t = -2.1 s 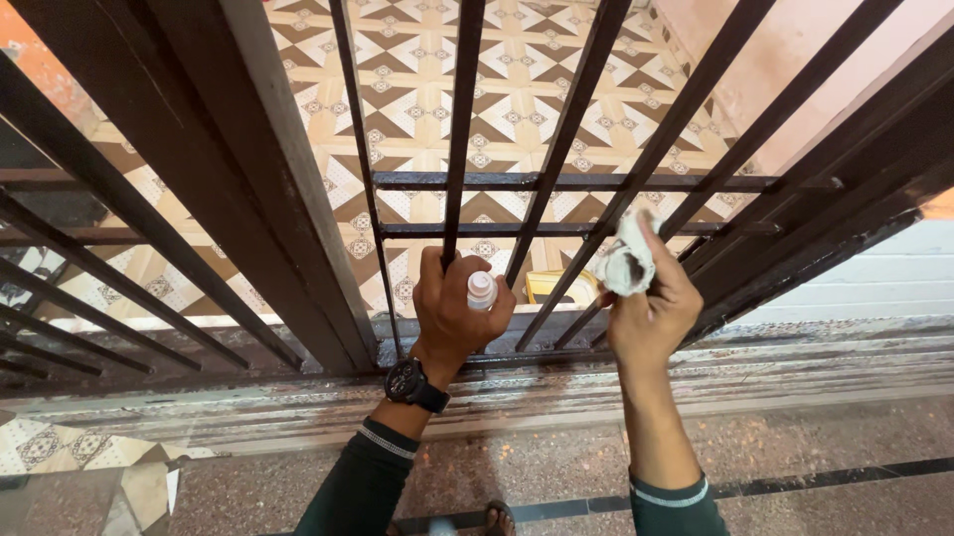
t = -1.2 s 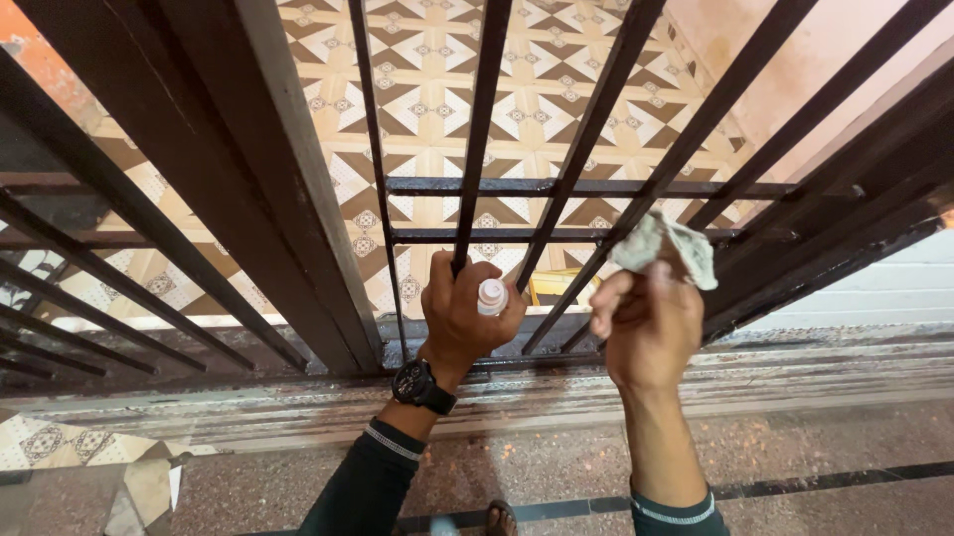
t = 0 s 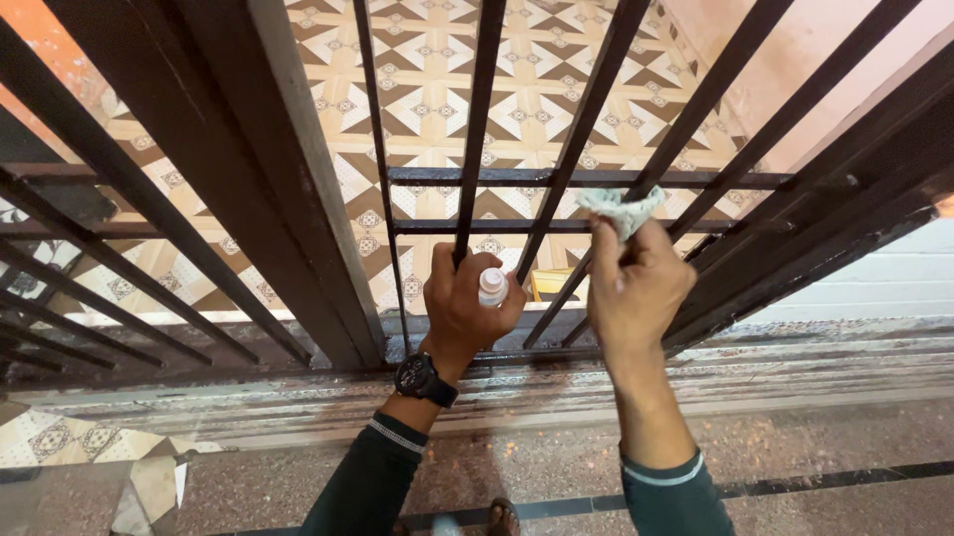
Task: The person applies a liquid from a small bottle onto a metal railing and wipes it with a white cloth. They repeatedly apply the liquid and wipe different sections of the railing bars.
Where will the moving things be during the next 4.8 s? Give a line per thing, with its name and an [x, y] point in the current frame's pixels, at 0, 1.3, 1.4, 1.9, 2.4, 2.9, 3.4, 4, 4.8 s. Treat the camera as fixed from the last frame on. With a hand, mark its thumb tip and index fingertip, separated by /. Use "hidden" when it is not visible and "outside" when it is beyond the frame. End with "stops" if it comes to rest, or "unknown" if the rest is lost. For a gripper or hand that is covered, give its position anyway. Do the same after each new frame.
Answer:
white cloth: [622, 208] [614, 212] [612, 212] [632, 194] [609, 195] [595, 210] [582, 244] [639, 167] [592, 211]
right hand: [605, 215]/[608, 211] [611, 202]/[627, 179] [602, 200]/[620, 174] [628, 185]/[643, 157] [613, 189]/[610, 153] [576, 212]/[583, 175] [602, 250]/[595, 216] [642, 163]/[657, 165] [571, 212]/[577, 159]

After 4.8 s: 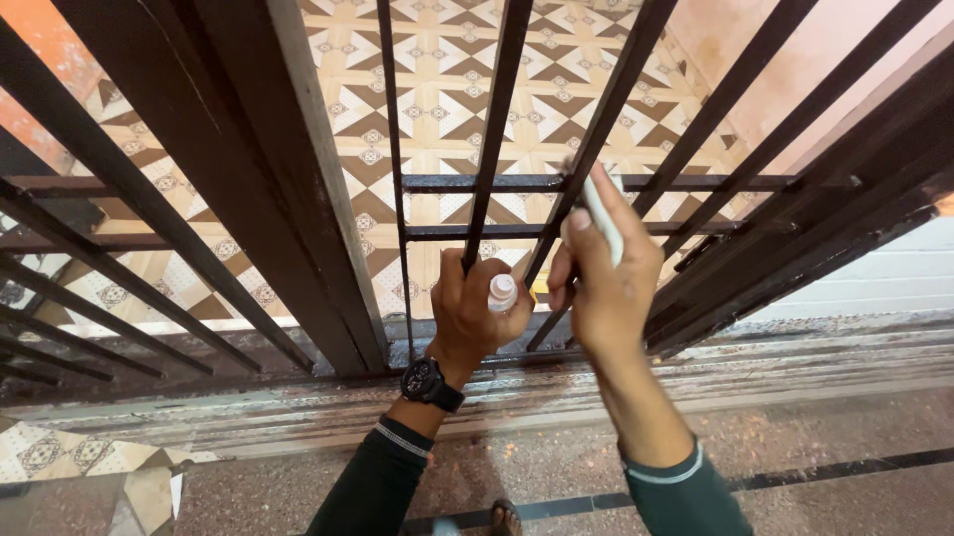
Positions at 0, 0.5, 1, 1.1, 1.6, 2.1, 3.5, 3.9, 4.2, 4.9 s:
small clear spray bottle: [502, 293] [501, 294] [500, 295] [500, 293] [499, 291] [462, 335] [436, 291] [433, 292] [424, 294] [424, 288]
white cloth: [599, 213] [602, 246] [574, 246] [580, 245] [581, 244] [581, 248] [594, 257] [622, 242] [600, 246] [585, 236]
left hand: [516, 279]/[501, 268] [516, 279]/[501, 269] [514, 279]/[499, 268] [514, 278]/[500, 267] [513, 278]/[497, 265] [477, 311]/[454, 301] [455, 280]/[438, 266] [452, 281]/[435, 267] stops
right hand: [578, 214]/[583, 161] [596, 265]/[582, 217] [557, 248]/[536, 214] [572, 251]/[555, 209] [561, 237]/[566, 206] [562, 241]/[566, 212] [579, 257]/[579, 227] [628, 230]/[630, 220] [594, 232]/[598, 221] [587, 221]/[587, 213]

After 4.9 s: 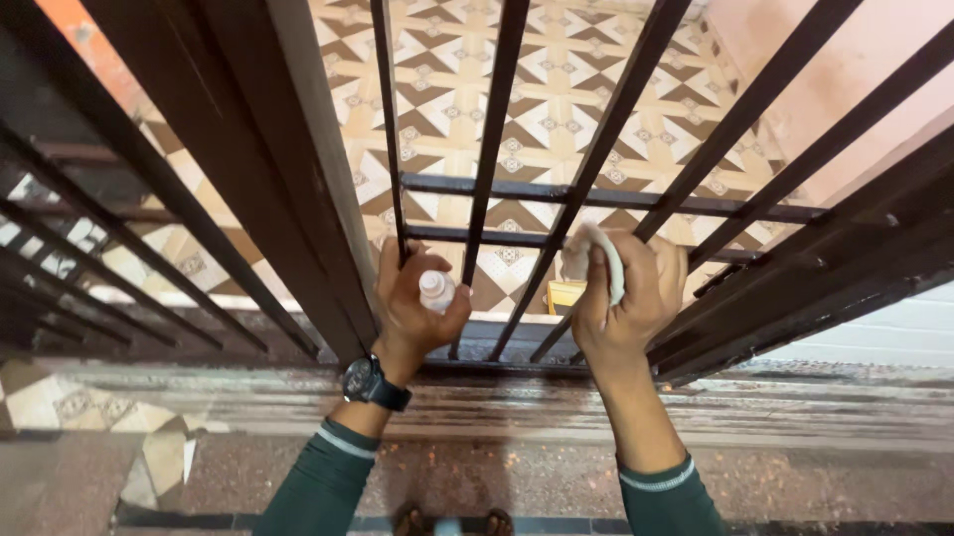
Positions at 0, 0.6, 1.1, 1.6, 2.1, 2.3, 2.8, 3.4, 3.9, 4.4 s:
white cloth: [596, 258] [587, 255] [587, 277] [519, 266] [524, 259] [514, 260] [513, 258] [494, 265] [518, 262] [521, 275]
right hand: [600, 243]/[601, 235] [595, 235]/[603, 226] [582, 263]/[597, 252] [513, 262]/[519, 223] [523, 272]/[519, 213] [494, 263]/[482, 218] [494, 267]/[488, 221] [472, 275]/[473, 225] [508, 286]/[523, 205] [500, 296]/[525, 236]

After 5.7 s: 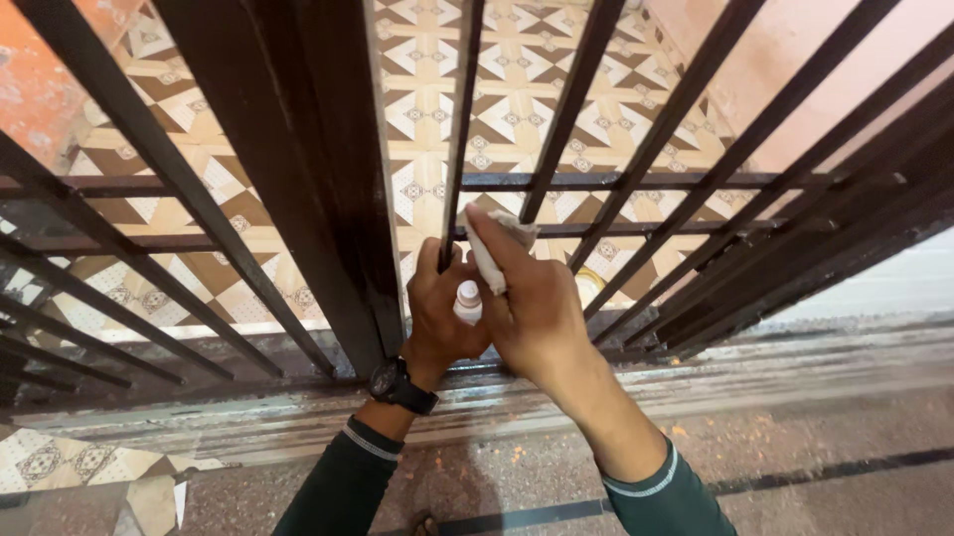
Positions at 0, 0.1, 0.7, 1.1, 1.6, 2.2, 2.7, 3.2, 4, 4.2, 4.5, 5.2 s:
white cloth: [493, 246] [487, 242] [504, 269] [591, 258] [610, 217] [580, 203] [583, 203] [569, 211] [497, 209] [483, 202] [510, 234] [570, 229]
right hand: [491, 280]/[478, 210] [482, 271]/[467, 206] [501, 288]/[475, 239] [573, 266]/[589, 230] [608, 229]/[603, 173] [587, 229]/[577, 150] [588, 230]/[586, 152] [565, 217]/[556, 155] [501, 212]/[507, 169] [474, 214]/[461, 162] [515, 244]/[513, 189] [584, 231]/[553, 239]

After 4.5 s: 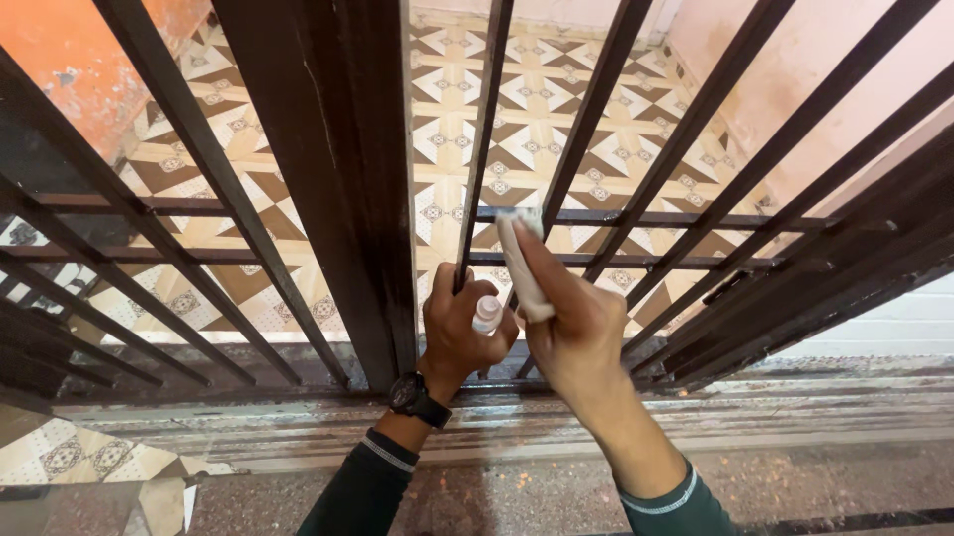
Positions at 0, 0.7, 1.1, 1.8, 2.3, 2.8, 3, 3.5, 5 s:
small clear spray bottle: [486, 316] [489, 318] [491, 318] hidden hidden [489, 319] [485, 319] [475, 319] [649, 340]
white cloth: [522, 261] [578, 259] [589, 257] [514, 254] [507, 251] [532, 247] [503, 232] [493, 263] [421, 308]
left hand: [503, 303]/[490, 289] [508, 307]/[493, 293] [510, 307]/[494, 293] [504, 296]/[493, 286] [501, 295]/[488, 289] [510, 307]/[492, 295] [510, 301]/[492, 294] [494, 300]/[488, 278] [419, 340]/[415, 308]
right hand: [526, 270]/[526, 220] [592, 262]/[562, 268] [604, 257]/[585, 294] [530, 253]/[510, 262] [526, 251]/[497, 280] [519, 271]/[526, 205] [497, 265]/[490, 201] [494, 289]/[474, 248] [587, 328]/[618, 313]

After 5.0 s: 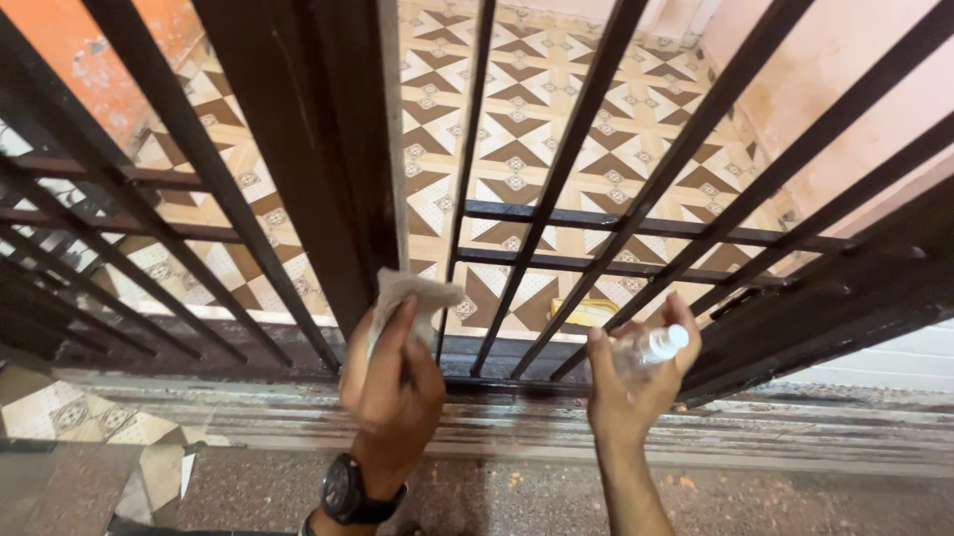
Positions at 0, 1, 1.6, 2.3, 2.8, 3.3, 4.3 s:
small clear spray bottle: [645, 350] [618, 320] [619, 326] [620, 328] [624, 327] stops
white cloth: [410, 302] [449, 206] [453, 200] [461, 164] [425, 340] [437, 317] [448, 262]
left hand: [407, 335]/[403, 302] [468, 247]/[453, 259] [480, 215]/[430, 166] [481, 198]/[436, 130] [447, 360]/[431, 331] [433, 344]/[428, 294] [457, 274]/[438, 239]
right hand: [582, 334]/[615, 320] [573, 302]/[592, 304] [573, 305]/[593, 303] [573, 302]/[593, 303] [576, 305]/[597, 304] [573, 307]/[592, 305] [578, 310]/[600, 308]

